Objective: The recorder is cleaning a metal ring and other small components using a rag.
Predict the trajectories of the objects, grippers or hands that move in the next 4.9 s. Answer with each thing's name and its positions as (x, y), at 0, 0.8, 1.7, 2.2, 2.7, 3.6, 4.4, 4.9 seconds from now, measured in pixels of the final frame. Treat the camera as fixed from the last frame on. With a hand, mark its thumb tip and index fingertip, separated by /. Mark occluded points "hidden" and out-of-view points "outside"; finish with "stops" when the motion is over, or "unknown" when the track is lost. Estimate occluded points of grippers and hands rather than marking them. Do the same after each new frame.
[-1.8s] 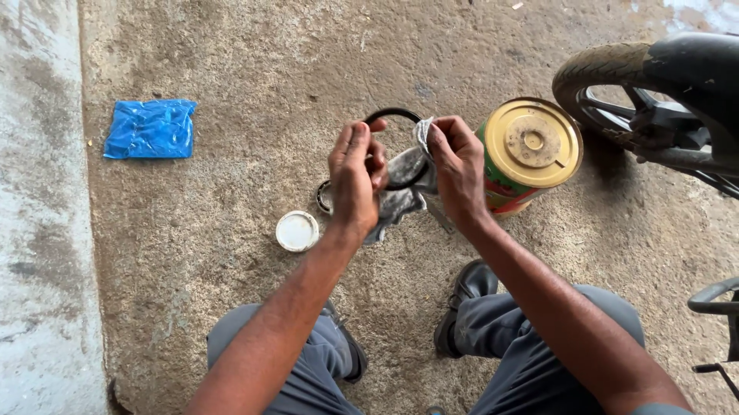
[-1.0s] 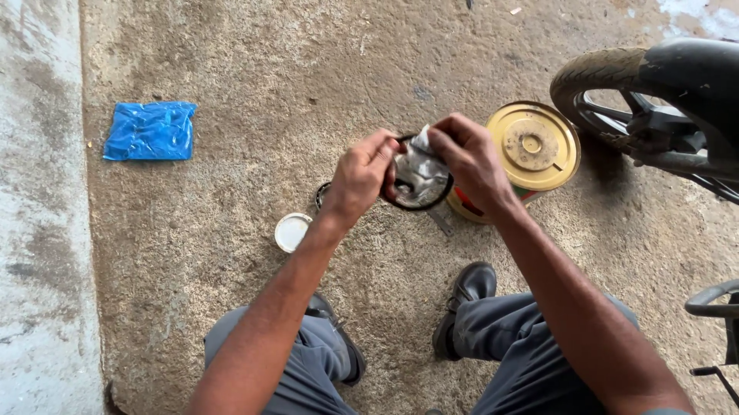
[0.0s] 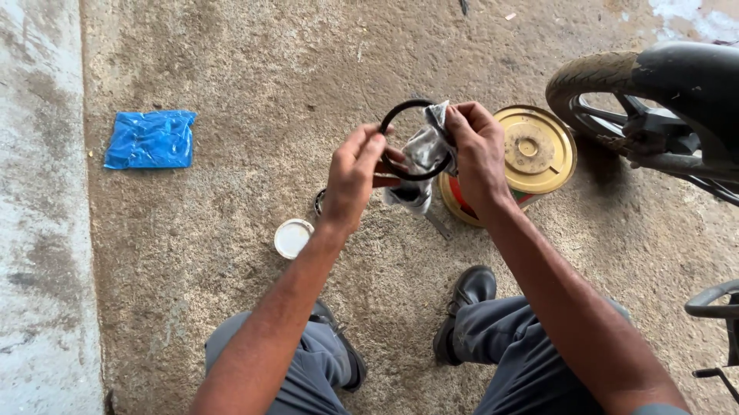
dark metal ring: (416, 139) (411, 144) (415, 171) (412, 162) (391, 123) (328, 230) (343, 217) (340, 225)
stained grey rag: (420, 161) (415, 187) (404, 197) (438, 150) (459, 160) (385, 194) (427, 166) (433, 177)
left hand: (375, 136)/(391, 135) (373, 140)/(392, 135) (386, 148)/(400, 150) (383, 140)/(396, 143) (354, 132)/(371, 112) (308, 230)/(306, 228) (335, 231)/(334, 229) (350, 247)/(349, 244)
right hand: (451, 110)/(442, 117) (444, 116)/(438, 124) (430, 134)/(427, 141) (474, 105)/(464, 105) (484, 113)/(475, 111) (407, 144)/(395, 142) (452, 124)/(439, 123) (451, 146)/(443, 144)

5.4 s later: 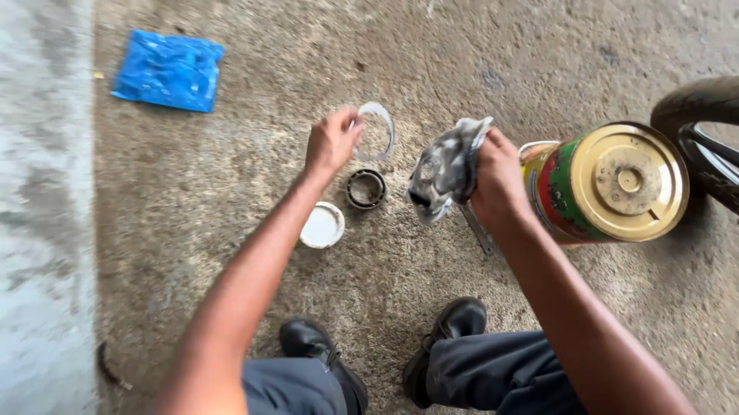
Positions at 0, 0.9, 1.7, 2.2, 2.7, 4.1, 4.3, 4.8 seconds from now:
dark metal ring: (372, 133) (376, 102) (370, 93) (369, 103) (366, 108) (365, 99) (355, 118) (349, 146)
stained grey rag: (447, 168) (401, 177) (386, 192) (397, 177) (392, 187) stops
left hand: (361, 124)/(361, 122) (343, 132)/(351, 139) (365, 139)/(365, 147) (377, 149)/(382, 146) (378, 152)/(382, 147) (352, 125)/(367, 120) (344, 123)/(358, 122) (363, 136)/(370, 130)
right hand: (471, 132)/(461, 128) (400, 128)/(395, 136) (393, 137)/(388, 137) (396, 141)/(394, 137) (393, 142)/(392, 135) (410, 124)/(403, 131) (404, 124)/(411, 124) (390, 136)/(386, 137)

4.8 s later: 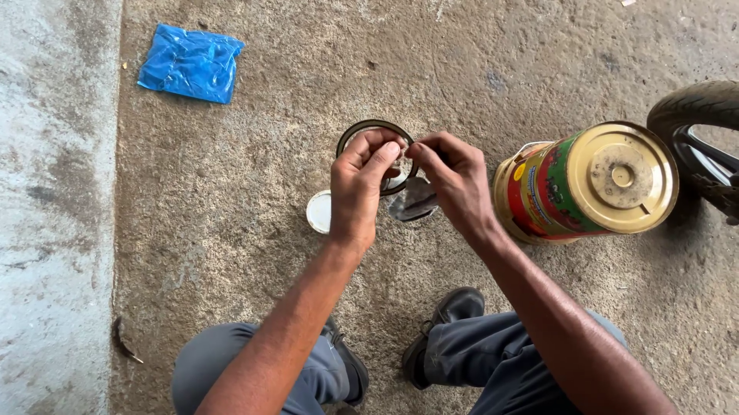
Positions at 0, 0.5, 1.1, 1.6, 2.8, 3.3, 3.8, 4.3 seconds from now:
dark metal ring: (376, 157) (365, 169) (362, 166) (366, 166) (363, 175) (362, 178) (379, 145) (406, 97)
stained grey rag: (415, 199) (398, 223) (399, 215) (397, 222) (409, 209) (399, 212) (409, 216) (412, 205)
left hand: (392, 148)/(398, 142) (386, 156)/(395, 152) (380, 157)/(383, 150) (384, 158)/(389, 153) (385, 155)/(387, 147) (381, 154)/(385, 149) (376, 138)/(387, 139) (377, 136)/(392, 131)
right hand: (417, 149)/(412, 149) (400, 169)/(403, 168) (394, 176)/(398, 170) (399, 175)/(404, 172) (397, 165)/(393, 166) (393, 172)/(397, 169) (399, 165)/(406, 154) (423, 138)/(426, 150)

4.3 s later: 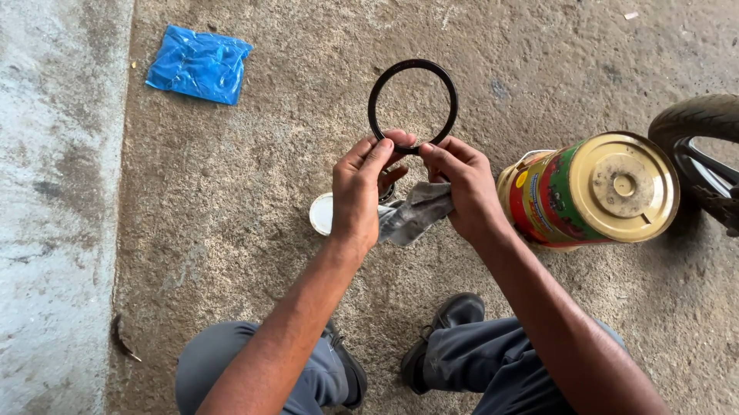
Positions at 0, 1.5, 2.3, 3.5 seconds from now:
dark metal ring: (412, 106) (400, 126) (334, 221) (335, 261)
left hand: (384, 144)/(398, 140) (401, 164)/(394, 158) (318, 223)/(313, 215) (404, 161)/(391, 186)
right hand: (428, 147)/(431, 158) (414, 164)/(413, 167) (448, 135)/(448, 137) (435, 187)/(424, 183)

